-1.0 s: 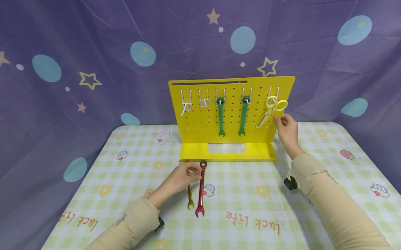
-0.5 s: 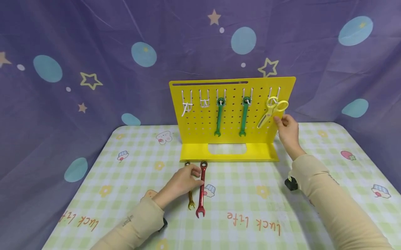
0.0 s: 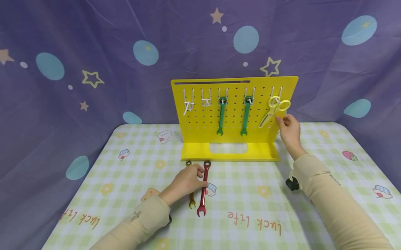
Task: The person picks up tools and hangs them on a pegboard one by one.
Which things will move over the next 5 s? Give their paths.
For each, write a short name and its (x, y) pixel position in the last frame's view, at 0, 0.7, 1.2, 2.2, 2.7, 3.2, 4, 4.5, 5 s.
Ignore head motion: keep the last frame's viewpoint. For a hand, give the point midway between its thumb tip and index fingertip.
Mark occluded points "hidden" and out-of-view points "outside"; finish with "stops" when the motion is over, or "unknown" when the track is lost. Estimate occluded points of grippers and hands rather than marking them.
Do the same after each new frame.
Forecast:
red wrench: (204, 188) (212, 187) (213, 186) (212, 165) (214, 146) (213, 133) (209, 126) (208, 123) (207, 121)
left hand: (202, 178) (211, 183) (213, 181) (211, 157) (212, 140) (209, 128) (205, 121) (204, 118) (204, 117)

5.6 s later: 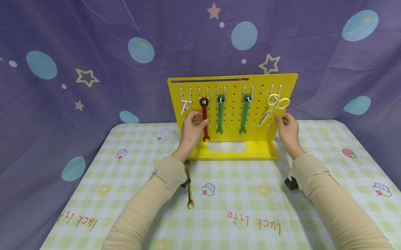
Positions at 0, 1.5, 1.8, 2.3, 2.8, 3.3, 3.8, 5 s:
gold wrench: (189, 185) (189, 185) (189, 185) (189, 185) (189, 185) (188, 185) (179, 182) (178, 172)
left hand: (201, 117) (185, 145) (184, 154) (182, 167) (182, 173) (183, 175) (178, 176) (179, 166)

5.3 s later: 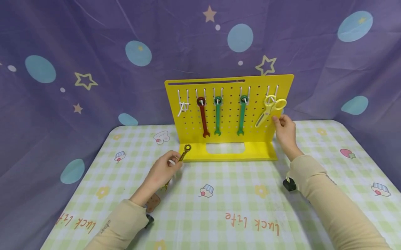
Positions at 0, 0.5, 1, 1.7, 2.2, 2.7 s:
gold wrench: (176, 167) (176, 153) (174, 140) (179, 132) (181, 126) (184, 124)
left hand: (178, 160) (176, 147) (173, 135) (176, 126) (179, 121) (180, 119)

